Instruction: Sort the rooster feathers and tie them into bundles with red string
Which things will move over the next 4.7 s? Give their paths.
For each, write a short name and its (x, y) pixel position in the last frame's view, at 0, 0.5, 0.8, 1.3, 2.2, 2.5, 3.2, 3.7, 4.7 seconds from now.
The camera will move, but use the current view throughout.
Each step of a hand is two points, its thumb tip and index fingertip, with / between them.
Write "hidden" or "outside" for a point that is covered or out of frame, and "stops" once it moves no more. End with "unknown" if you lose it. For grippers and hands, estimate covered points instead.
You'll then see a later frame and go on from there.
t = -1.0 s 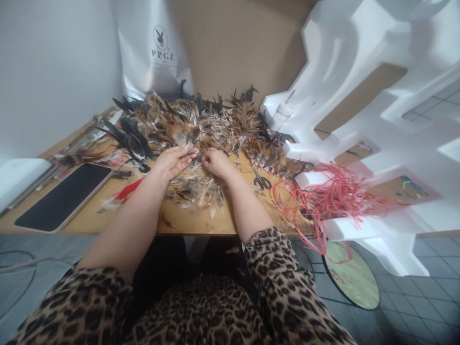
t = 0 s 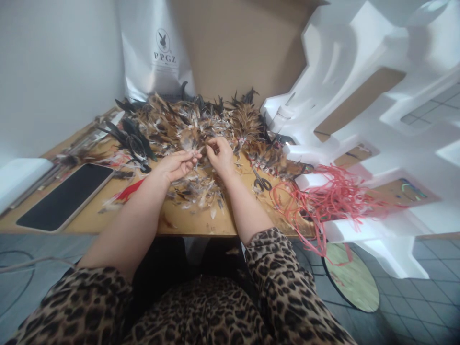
bundle of brown rooster feathers: (187, 140) (191, 138) (190, 140) (193, 140) (178, 138) (187, 142) (191, 145) (192, 141) (197, 142)
right hand: (210, 146)/(208, 145) (200, 146)/(201, 151) (202, 145)/(204, 150) (199, 147)/(201, 151) (208, 149)/(208, 152) (204, 146)/(205, 149) (202, 148)/(203, 149) (198, 149)/(199, 152) (216, 140)/(217, 143)

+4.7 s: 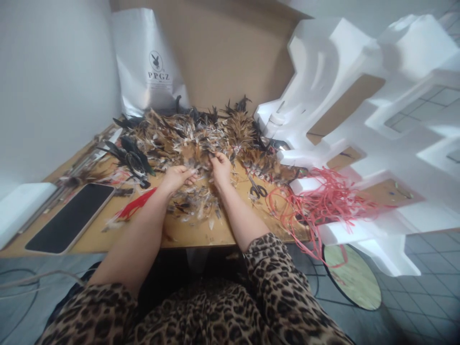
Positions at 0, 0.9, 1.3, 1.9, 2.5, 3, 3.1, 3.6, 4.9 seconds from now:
bundle of brown rooster feathers: (193, 156) (185, 151) (180, 151) (182, 152) (186, 155) (187, 156) (187, 156) (192, 155) (198, 156)
left hand: (197, 171)/(195, 174) (192, 166)/(193, 167) (187, 165)/(187, 164) (190, 166)/(191, 166) (190, 171)/(192, 168) (192, 169)/(193, 170) (193, 169)/(194, 170) (197, 170)/(195, 175) (198, 173)/(198, 176)
right hand: (210, 154)/(212, 156) (203, 158)/(204, 160) (202, 158)/(203, 160) (200, 160)/(201, 162) (195, 168)/(196, 166) (197, 164)/(201, 168) (196, 164)/(201, 168) (194, 165)/(199, 168) (192, 166)/(196, 169)

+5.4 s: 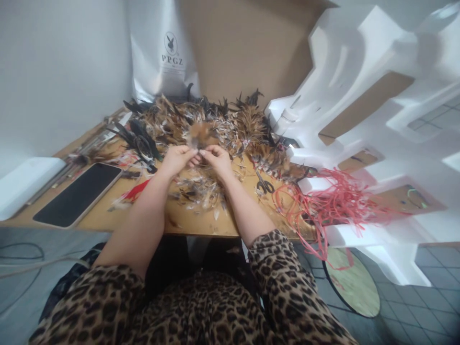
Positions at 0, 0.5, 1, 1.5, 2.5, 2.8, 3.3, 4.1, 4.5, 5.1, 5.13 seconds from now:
bundle of brown rooster feathers: (201, 136) (159, 125) (154, 128) (157, 127) (193, 141) (201, 146) (206, 157) (209, 153) (215, 167) (212, 151) (212, 151)
piece of red string: hidden hidden (166, 173) (181, 162) (208, 156) (209, 157) (205, 164) (202, 160) (212, 167) (203, 158) (203, 158)
left hand: (198, 152)/(198, 156) (169, 137)/(171, 139) (165, 140)/(167, 142) (169, 142)/(170, 143) (199, 155)/(200, 155) (206, 162)/(204, 164) (213, 176)/(209, 180) (201, 156)/(201, 157) (210, 172)/(209, 177) (205, 158)/(204, 160) (205, 158)/(204, 160)

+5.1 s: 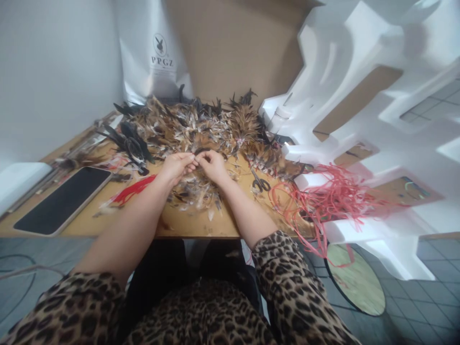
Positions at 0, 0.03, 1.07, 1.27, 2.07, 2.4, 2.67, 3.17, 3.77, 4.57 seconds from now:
bundle of brown rooster feathers: (204, 150) (204, 151) (205, 148) (205, 147) (204, 146) (202, 146) (201, 148) (199, 157) (201, 164) (201, 170)
left hand: (197, 157)/(197, 160) (197, 158)/(197, 160) (199, 163)/(198, 163) (198, 162)/(197, 162) (204, 165)/(204, 168) (203, 163)/(201, 167) (198, 157)/(199, 157) (196, 156)/(197, 161) (200, 163)/(198, 161) (200, 168)/(199, 169)

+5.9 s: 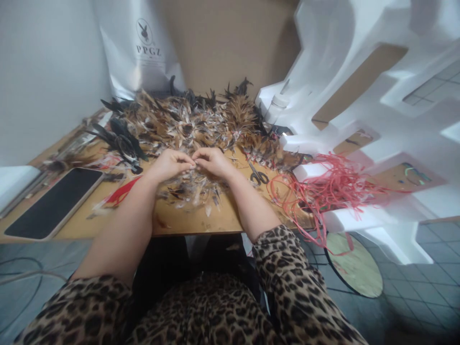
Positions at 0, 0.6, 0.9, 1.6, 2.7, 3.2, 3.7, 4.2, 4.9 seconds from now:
bundle of brown rooster feathers: (197, 171) (197, 170) (196, 171) (195, 169) (186, 142) (193, 137) (204, 144) (210, 163) (200, 165)
piece of red string: hidden hidden hidden hidden (191, 154) (191, 151) (198, 158) (201, 159) (197, 164)
left hand: (196, 168)/(195, 167) (195, 166)/(194, 165) (195, 169)/(195, 167) (192, 166)/(192, 163) (191, 154)/(189, 149) (193, 155)/(187, 145) (198, 164)/(196, 153) (195, 175)/(201, 169) (192, 172)/(195, 166)
right hand: (197, 161)/(192, 162) (198, 161)/(195, 162) (198, 164)/(192, 161) (194, 160)/(193, 161) (189, 154)/(192, 157) (194, 148)/(197, 150) (197, 154)/(198, 154) (202, 154)/(204, 154) (202, 166)/(202, 169)

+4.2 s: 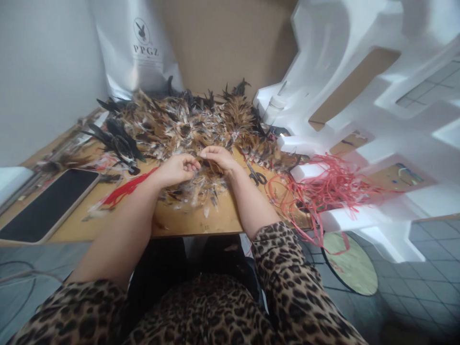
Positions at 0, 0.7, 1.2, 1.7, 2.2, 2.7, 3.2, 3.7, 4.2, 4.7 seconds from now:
bundle of brown rooster feathers: (208, 164) (198, 166) (198, 163) (195, 166) (196, 172) (193, 174) (193, 173) (193, 175) (194, 175) (190, 174)
piece of red string: (200, 160) (195, 165) (195, 166) (193, 168) hidden hidden hidden hidden hidden hidden
right hand: (201, 155)/(202, 155) (201, 167)/(200, 170) (200, 169)/(200, 173) (195, 169)/(196, 173) (193, 162)/(189, 161) (193, 167)/(188, 166) (194, 166)/(193, 167) (191, 169)/(189, 168) (193, 171)/(188, 167) (190, 171)/(191, 170)

